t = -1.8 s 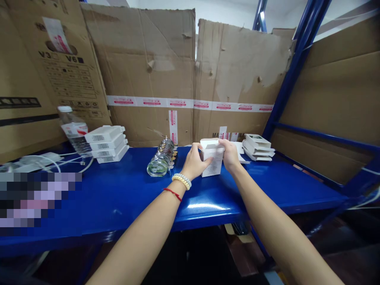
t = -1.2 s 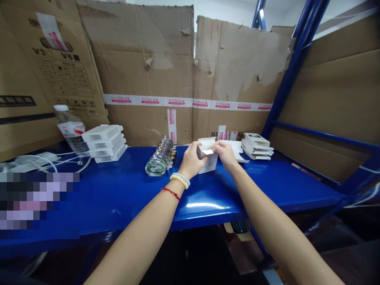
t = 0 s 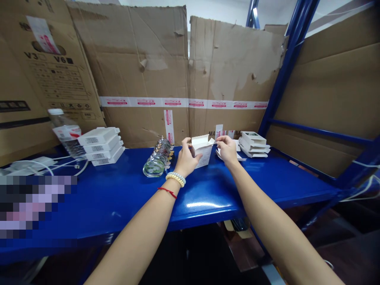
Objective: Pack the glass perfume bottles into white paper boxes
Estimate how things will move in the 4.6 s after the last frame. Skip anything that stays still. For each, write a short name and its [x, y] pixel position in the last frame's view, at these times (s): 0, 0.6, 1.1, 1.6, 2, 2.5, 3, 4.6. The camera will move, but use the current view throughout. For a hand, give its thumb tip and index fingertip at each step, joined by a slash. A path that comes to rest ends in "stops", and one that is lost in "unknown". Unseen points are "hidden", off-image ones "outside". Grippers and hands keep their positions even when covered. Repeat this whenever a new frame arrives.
left hand: [200, 155]/[191, 140] [196, 155]/[188, 140] [197, 156]/[189, 141] [197, 162]/[194, 154] [197, 157]/[197, 149] [198, 164]/[196, 156] [198, 168]/[198, 158] [201, 160]/[194, 149]
right hand: [218, 142]/[217, 141] [219, 157]/[223, 157] [222, 159]/[221, 158] [208, 152]/[207, 144] [208, 156]/[204, 149] [213, 152]/[210, 145] [220, 162]/[220, 161] [214, 150]/[207, 148]

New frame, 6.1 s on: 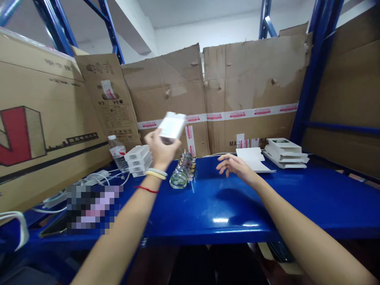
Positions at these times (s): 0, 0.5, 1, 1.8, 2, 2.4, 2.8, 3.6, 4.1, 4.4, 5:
white paper perfume box: [172, 127] [137, 146] stops
white paper box with green picture: [283, 145] [283, 145] [283, 145] [280, 144] [279, 144] [262, 130] [214, 150] [215, 159] [217, 163] [219, 171] [218, 182]
white folding cardboard insert: [252, 159] [252, 159] [252, 159] [252, 159] [252, 159] [252, 159] [252, 159] [249, 158] [245, 157] [244, 149] [215, 152]
left hand: [176, 142]/[162, 130] [139, 150]/[124, 150] [155, 138]/[144, 130] [221, 173]/[222, 168] [221, 173]/[222, 169] [223, 167]/[220, 163] [219, 154]/[218, 152] [215, 158]/[210, 158] [216, 159]/[211, 160] [216, 159]/[210, 162] [209, 154]/[207, 153]
right hand: [227, 159]/[219, 161] [218, 169]/[216, 169] [219, 170]/[219, 170] [271, 146]/[298, 142] [271, 148]/[294, 144] [259, 142]/[277, 131] [217, 172]/[225, 147] [249, 165]/[246, 168] [249, 153]/[249, 157] [253, 148]/[254, 152] [223, 174]/[219, 177]

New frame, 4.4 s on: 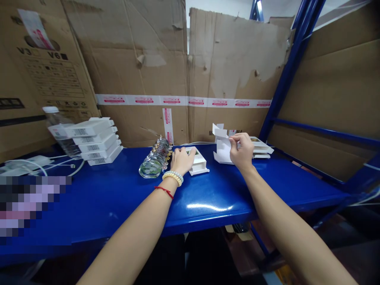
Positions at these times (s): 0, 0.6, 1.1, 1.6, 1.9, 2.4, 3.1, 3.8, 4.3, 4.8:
white paper box with green picture: [195, 160] [191, 174] stops
white folding cardboard insert: [223, 138] [193, 138] [193, 137] [199, 136] [200, 139] [198, 144] [197, 145] [190, 148] stops
left hand: [194, 147]/[188, 151] [187, 142]/[185, 141] [188, 149]/[186, 137] [196, 145]/[192, 142] [200, 147]/[195, 141] [201, 152]/[197, 145] [201, 160]/[196, 145] [200, 165]/[199, 148] [200, 164]/[200, 150] [200, 163]/[200, 151]
right hand: [231, 137]/[231, 142] [199, 163]/[194, 166] [215, 142]/[213, 135] [194, 141]/[197, 129] [197, 150]/[199, 130] [193, 163]/[195, 132] [191, 167]/[195, 130] [191, 163]/[191, 134] stops

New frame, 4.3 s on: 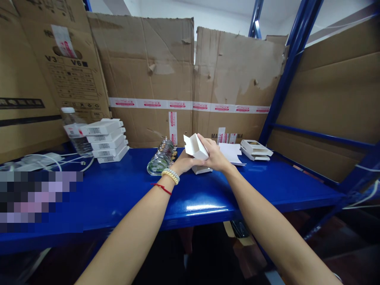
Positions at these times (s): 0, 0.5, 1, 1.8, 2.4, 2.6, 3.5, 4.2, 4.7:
white paper box with green picture: [202, 169] [202, 169] [202, 169] [202, 169] [202, 169] [202, 169] [202, 169] [201, 160] [199, 160]
white folding cardboard insert: [195, 147] [197, 146] [197, 146] [198, 145] [194, 140] [197, 138] [213, 136] [219, 145] [216, 148]
left hand: [205, 163]/[205, 150] [205, 161]/[205, 151] [203, 160]/[201, 151] [205, 158]/[202, 147] [203, 149]/[194, 141] [200, 147]/[194, 138] [206, 156]/[203, 139] [194, 163]/[198, 158] [193, 167]/[201, 159]
right hand: [195, 162]/[197, 134] [195, 163]/[197, 134] [196, 163]/[197, 135] [197, 162]/[196, 136] [201, 149]/[198, 140] [202, 145]/[201, 137] [201, 144]/[210, 132] [222, 136]/[217, 143] [216, 138]/[210, 146]

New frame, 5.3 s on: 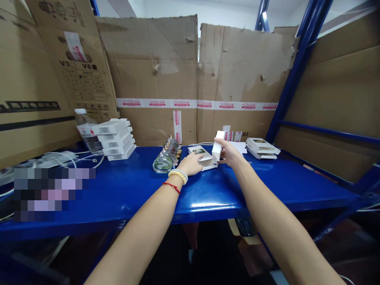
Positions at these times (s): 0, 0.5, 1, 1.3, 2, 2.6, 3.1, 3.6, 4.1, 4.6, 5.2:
white paper box with green picture: [202, 157] [202, 157] [203, 157] [203, 157] [206, 145] [209, 141] [210, 141] [210, 141] stops
white folding cardboard insert: [219, 146] [223, 144] [231, 146] [227, 149] [239, 148] stops
left hand: [200, 166]/[205, 157] [199, 165]/[202, 156] [198, 162]/[195, 151] [196, 163]/[195, 154] [192, 149]/[196, 144] [200, 149]/[201, 139] [201, 147]/[201, 141] [200, 146]/[202, 138] [204, 147]/[202, 140] [201, 148]/[199, 142] [200, 143]/[198, 141]
right hand: [214, 139]/[215, 145] [219, 137]/[220, 142] [224, 151]/[238, 144] [220, 147]/[221, 141] [209, 161]/[208, 139] [210, 150]/[212, 134] [211, 150]/[213, 134] [214, 148]/[215, 132] [219, 142]/[215, 131] [214, 151]/[213, 130] [211, 151]/[213, 131]

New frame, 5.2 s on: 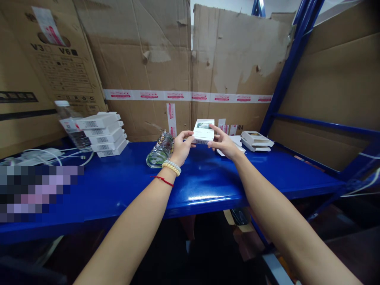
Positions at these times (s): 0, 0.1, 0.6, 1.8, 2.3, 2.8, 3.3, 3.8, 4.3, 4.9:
white paper box with green picture: [204, 131] [204, 131] [203, 129] [201, 144] [203, 154] [203, 154] [203, 154] [203, 154] [203, 154] [202, 145]
white folding cardboard insert: [235, 140] [235, 140] [235, 140] [226, 140] [223, 125] [208, 129] [204, 131] [205, 132] [207, 129] [218, 133]
left hand: [195, 136]/[193, 134] [195, 136]/[193, 134] [195, 136]/[190, 134] [199, 155]/[194, 146] [199, 142]/[186, 128] [208, 142]/[198, 127] [204, 139]/[202, 129] [204, 139]/[205, 131] [206, 143]/[193, 121] [198, 141]/[193, 138]
right hand: [207, 144]/[208, 125] [206, 144]/[208, 126] [207, 146]/[206, 128] [221, 144]/[232, 139] [217, 135]/[233, 116] [205, 144]/[218, 117] [204, 146]/[212, 122] [202, 144]/[211, 124] [203, 143]/[214, 120] [219, 133]/[216, 131]

